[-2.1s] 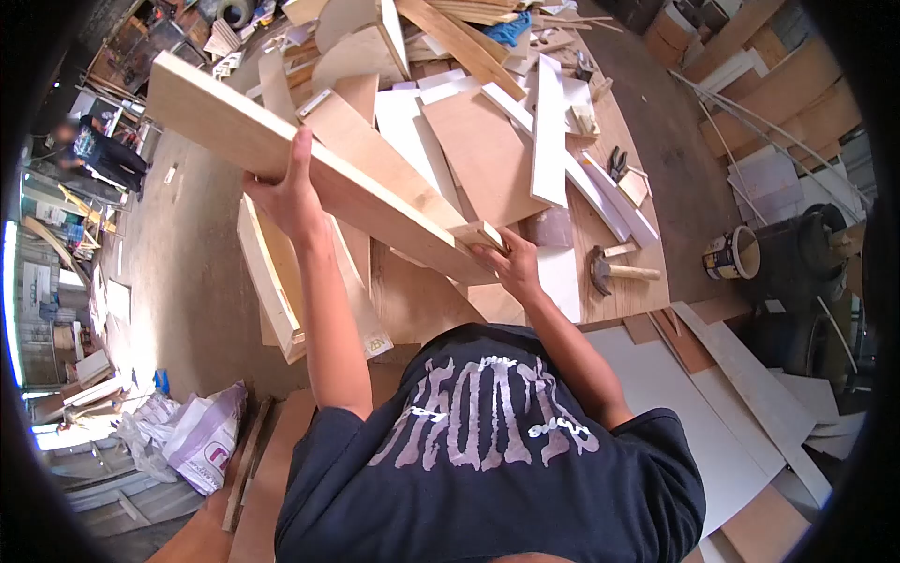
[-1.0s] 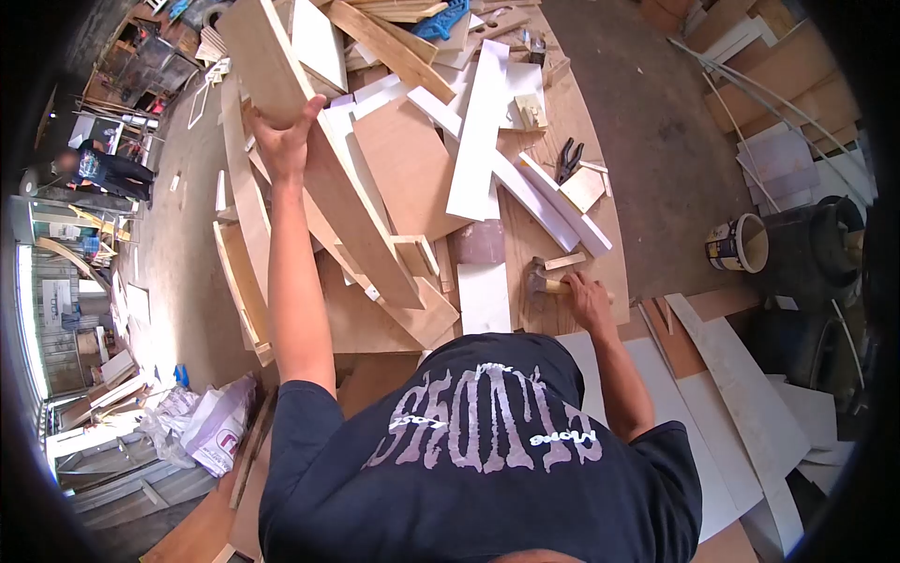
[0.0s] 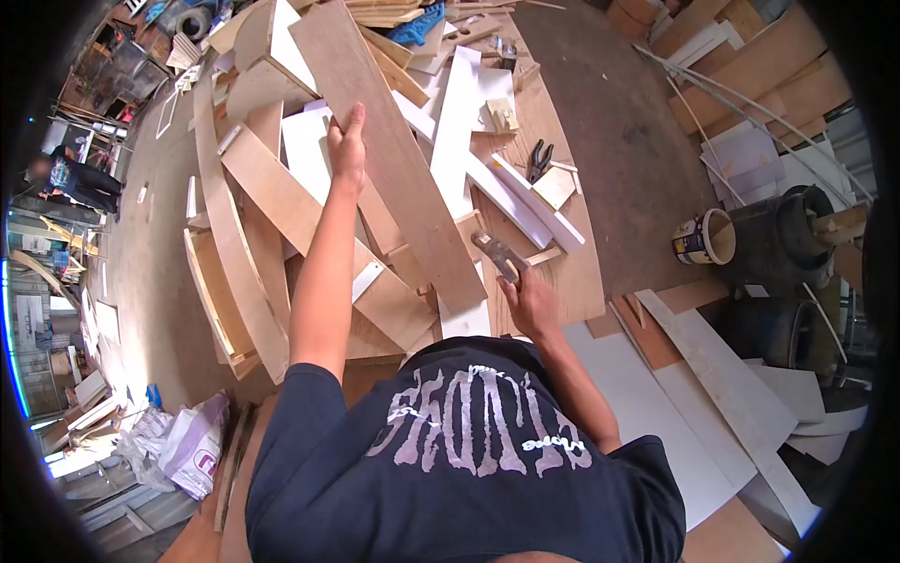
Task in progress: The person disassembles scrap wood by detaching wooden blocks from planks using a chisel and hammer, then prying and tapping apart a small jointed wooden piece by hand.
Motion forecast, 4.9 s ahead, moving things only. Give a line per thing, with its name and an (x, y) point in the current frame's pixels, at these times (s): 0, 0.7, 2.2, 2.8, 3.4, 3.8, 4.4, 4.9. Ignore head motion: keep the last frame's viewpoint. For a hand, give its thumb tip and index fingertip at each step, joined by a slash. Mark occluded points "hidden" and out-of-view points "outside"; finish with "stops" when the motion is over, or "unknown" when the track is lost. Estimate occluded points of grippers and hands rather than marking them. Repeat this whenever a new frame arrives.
long wooden plank with attached block: (391, 162) (396, 205) (401, 209) (394, 198) (388, 209) stops
claw hammer with wooden handle: (506, 263) (488, 261) (492, 282) (490, 277) (504, 286) (504, 286) (508, 291) (515, 298)
left hand: (358, 103)/(352, 105) (408, 153)/(346, 154) (382, 160)/(347, 177) (356, 163)/(371, 179) (332, 182)/(343, 195) (318, 190)/(350, 206) (327, 188)/(358, 206) (329, 184)/(358, 210)
right hand: (503, 284)/(515, 267) (493, 279)/(503, 270) (495, 299)/(504, 284) (495, 295)/(504, 285) (501, 306)/(506, 286) stops

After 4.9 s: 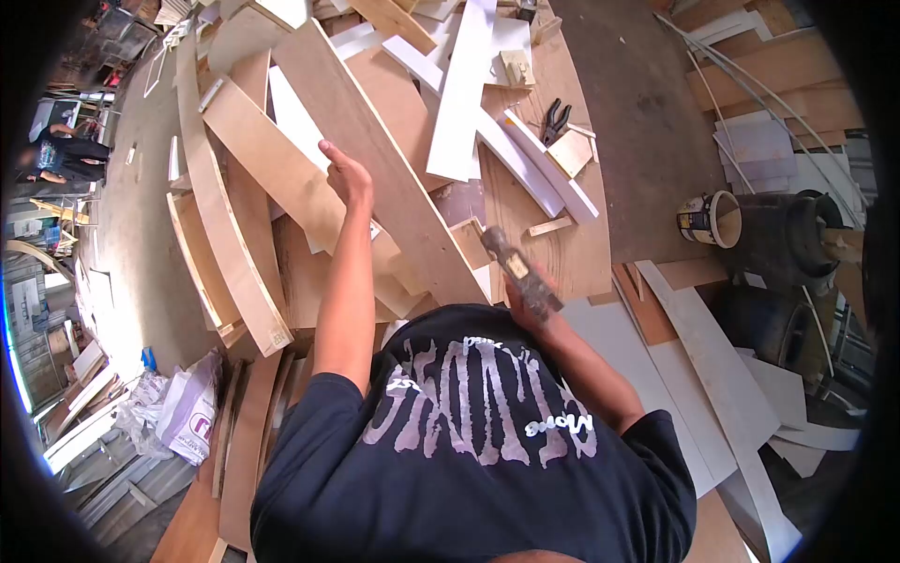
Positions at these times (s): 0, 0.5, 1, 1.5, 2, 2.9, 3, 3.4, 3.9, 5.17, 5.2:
long wooden plank with attached block: (380, 166) (362, 175) (336, 181) (316, 179) (312, 181) (287, 198) stops
claw hammer with wooden handle: (522, 274) (493, 234) (453, 230) (457, 227) (453, 231) (461, 242) stops
left hand: (318, 141)/(351, 168) (295, 149)/(335, 175) (259, 157)/(276, 168) (350, 243)/(340, 226) (412, 229)/(415, 227) (549, 183)/(554, 196) (565, 181)/(563, 185) (606, 202)/(610, 215) (669, 115)/(664, 115) outside outside
right hand: (502, 281)/(509, 266) (484, 254)/(491, 244) (463, 253)/(469, 233) (460, 250)/(463, 232) (457, 251)/(462, 229) (588, 206)/(587, 193) (599, 196)/(597, 184) (630, 173)/(621, 164) (699, 130)/(694, 122) outside outside

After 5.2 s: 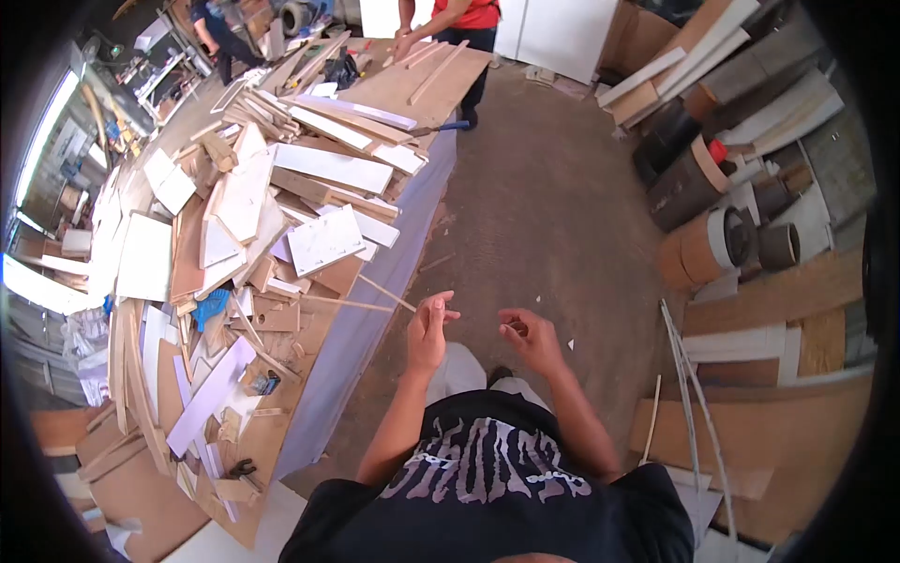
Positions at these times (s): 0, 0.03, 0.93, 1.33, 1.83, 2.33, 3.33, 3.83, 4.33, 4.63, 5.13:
wide chisel with blue handle: (439, 128) (439, 128) (439, 128) (435, 126) (458, 124) (439, 183) (376, 540) outside (225, 553) (203, 522) (188, 500)
left hand: (438, 301)/(446, 293) (440, 293)/(449, 285) (440, 142)/(427, 145) (447, 141)/(435, 147) (454, 142)/(445, 147) (439, 216)/(424, 220) (412, 554)/(404, 551) outside outside (214, 549)/(216, 544) (180, 506)/(175, 499)
right hand: (501, 328)/(502, 314) (504, 318)/(505, 304) (465, 130)/(461, 122) (449, 129)/(449, 125) (475, 125)/(473, 126) (461, 169)/(454, 172) (386, 527)/(396, 519) outside/(303, 560) (237, 560)/(246, 555) (216, 532)/(224, 527) (199, 513)/(206, 509)

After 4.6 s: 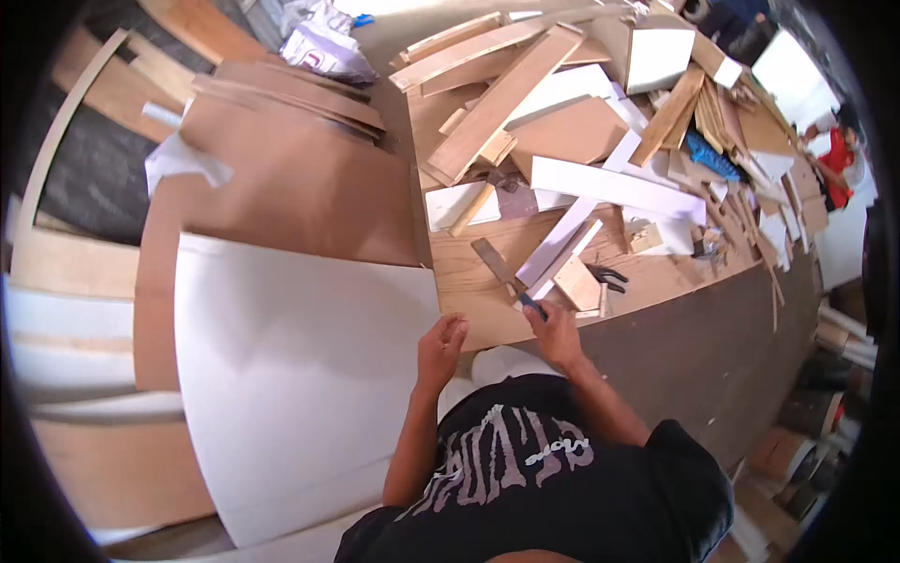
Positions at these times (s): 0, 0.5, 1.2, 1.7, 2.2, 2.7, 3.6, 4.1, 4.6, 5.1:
long wooden plank with attached block: (502, 101) (502, 101) (508, 103) (509, 93) (498, 100) (493, 86) (479, 68) (484, 75) (478, 72) (478, 69)
wide chisel with blue handle: (510, 281) (529, 233) (512, 165) (526, 136) (479, 100) (465, 98) (498, 87) (489, 78) (463, 64) (458, 26)
left hand: (463, 325)/(461, 319) (460, 226)/(451, 211) (462, 183)/(459, 134) (472, 157)/(479, 128) (431, 146)/(449, 145) (449, 137)/(471, 104) (464, 83)/(470, 82) (465, 95)/(469, 101) (455, 88)/(462, 96) (459, 91)/(465, 95)
right hand: (528, 313)/(534, 314) (535, 270)/(542, 274) (505, 201)/(511, 209) (521, 179)/(532, 186) (473, 136)/(487, 148) (454, 132)/(467, 146) (485, 130)/(501, 144) (479, 115)/(496, 131) (466, 106)/(479, 110) (472, 58)/(481, 60)

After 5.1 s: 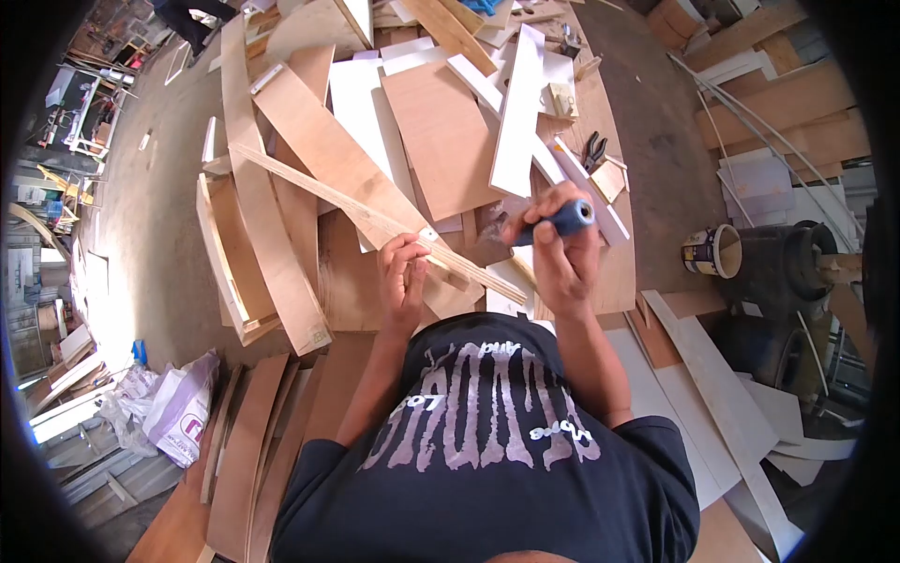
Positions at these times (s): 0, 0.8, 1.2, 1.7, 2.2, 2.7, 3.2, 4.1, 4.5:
claw hammer with wooden handle: (503, 239) (503, 239) (503, 239) (503, 239) (503, 239) (503, 235) (603, 179) (581, 196) (523, 262)
wide chisel with blue handle: (532, 232) (494, 236) (505, 235) (506, 207) (476, 227) (480, 215) (487, 216) (467, 204) (456, 202)
left hand: (425, 260)/(425, 251) (453, 248)/(444, 214) (483, 256)/(475, 204) (493, 224)/(491, 197) (477, 235)/(478, 208) (483, 224)/(481, 200) (492, 226)/(488, 195) (474, 211)/(467, 182) (459, 205)/(450, 178)
right hand: (530, 226)/(541, 212) (478, 225)/(483, 214) (486, 229)/(489, 221) (496, 198)/(499, 188) (527, 205)/(525, 189) (505, 255)/(513, 242) (608, 191)/(588, 214) (545, 238)/(564, 229) (487, 316)/(509, 268)

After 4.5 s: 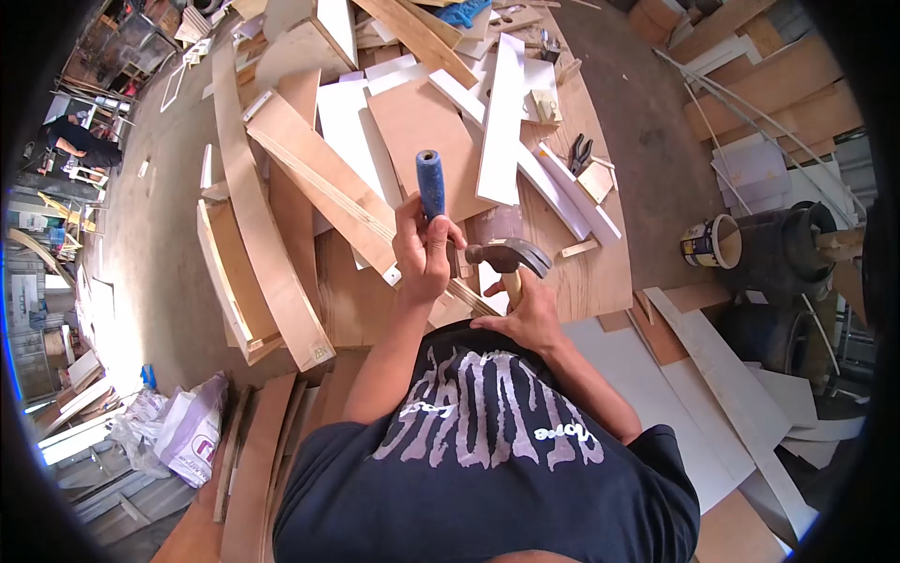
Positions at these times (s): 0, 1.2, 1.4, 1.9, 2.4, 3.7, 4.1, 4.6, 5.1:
long wooden plank with attached block: (368, 225) (410, 207) (410, 207) (410, 207) (406, 216) (426, 194) (430, 190) (416, 194) (411, 192)
claw hammer with wooden handle: (509, 267) (517, 265) (522, 254) (525, 252) (536, 258) (555, 231) (558, 228) (562, 229) (566, 227)
wide chisel with blue handle: (436, 214) (460, 247) (459, 234) (469, 225) (467, 229) (502, 192) (496, 182) (483, 190) (460, 197)
left hand: (439, 217)/(429, 192) (454, 246)/(447, 224) (446, 235)/(455, 220) (461, 230)/(468, 218) (464, 229)/(472, 222) (516, 192)/(510, 193) (506, 185)/(501, 185) (497, 187)/(497, 179) (493, 177)/(466, 192)
right hand: (478, 323)/(497, 275) (529, 279)/(529, 251) (533, 273)/(532, 246) (535, 262)/(537, 241) (530, 284)/(547, 255) (544, 241)/(554, 230) (547, 239)/(551, 230) (544, 238)/(552, 228) (542, 241)/(548, 237)

